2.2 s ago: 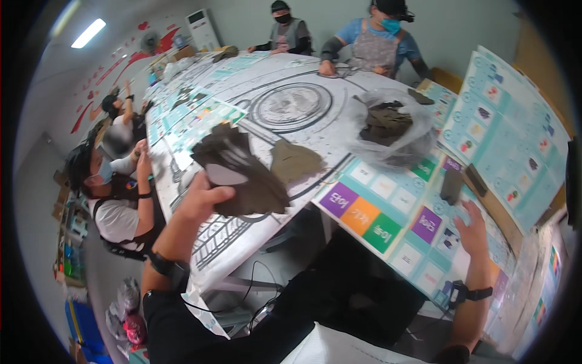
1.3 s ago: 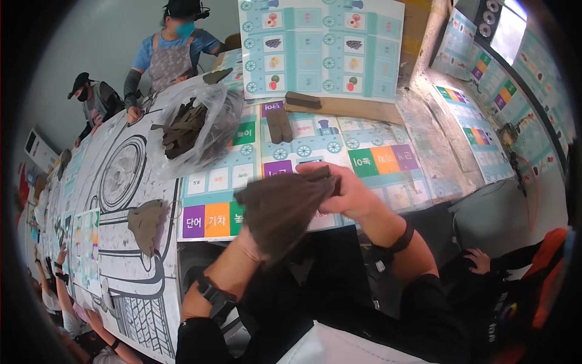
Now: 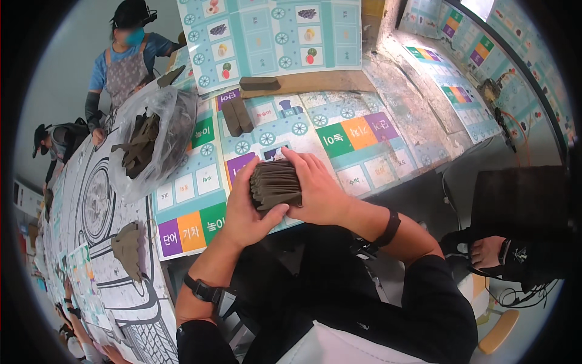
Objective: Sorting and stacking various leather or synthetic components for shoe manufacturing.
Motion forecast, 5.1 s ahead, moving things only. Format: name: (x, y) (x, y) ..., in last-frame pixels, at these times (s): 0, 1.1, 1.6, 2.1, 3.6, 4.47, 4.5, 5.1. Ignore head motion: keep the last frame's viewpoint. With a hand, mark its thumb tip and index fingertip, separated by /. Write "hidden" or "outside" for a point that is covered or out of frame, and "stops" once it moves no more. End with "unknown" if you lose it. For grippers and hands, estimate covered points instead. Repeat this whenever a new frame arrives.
stack of olive-brown leather pieces: (276, 186) (275, 176) (264, 225) (256, 194) (264, 186) (271, 199) (269, 202) (282, 214)
left hand: (282, 210)/(254, 159) (283, 199)/(265, 170) (272, 240)/(248, 214) (254, 199)/(222, 181) (271, 205)/(267, 180) (244, 204)/(239, 182) (248, 206)/(240, 183) (266, 226)/(273, 194)
right hand: (287, 206)/(286, 149) (287, 204)/(286, 152) (288, 225)/(286, 193) (273, 180)/(272, 170) (264, 193)/(271, 171) (289, 232)/(271, 195) (288, 236)/(273, 195) (313, 213)/(290, 194)

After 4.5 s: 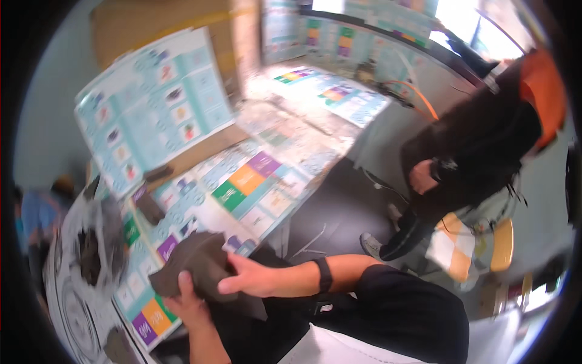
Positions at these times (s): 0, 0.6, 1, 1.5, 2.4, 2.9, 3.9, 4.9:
stack of olive-brown leather pieces: (197, 265) (210, 270) (219, 263) (218, 265) (220, 260) (214, 245) stops
left hand: (182, 273)/(172, 258) (198, 283)/(197, 257) (200, 275)/(202, 255) (200, 272)/(194, 259) (200, 269)/(197, 252) (181, 266)/(169, 255) (222, 264)/(208, 246) (220, 265)/(206, 248)
right hand: (219, 284)/(200, 258) (233, 259)/(214, 252) (242, 256)/(224, 245) (246, 260)/(227, 249) (241, 251)/(225, 237) (230, 228)/(219, 219) (233, 253)/(224, 242) (233, 251)/(226, 242)

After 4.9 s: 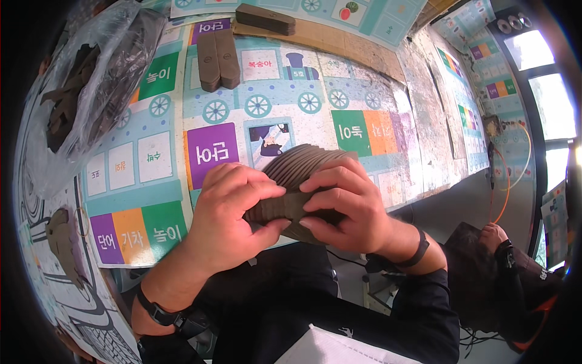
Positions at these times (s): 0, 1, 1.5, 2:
stack of olive-brown leather pieces: (296, 189) (285, 191) stops
left hand: (275, 222)/(277, 194) (255, 230)/(250, 198) (253, 224)/(252, 199) (257, 224)/(252, 200)
right hand: (311, 219)/(315, 208) (295, 224)/(292, 196) (295, 221)/(282, 186) (291, 223)/(278, 184)

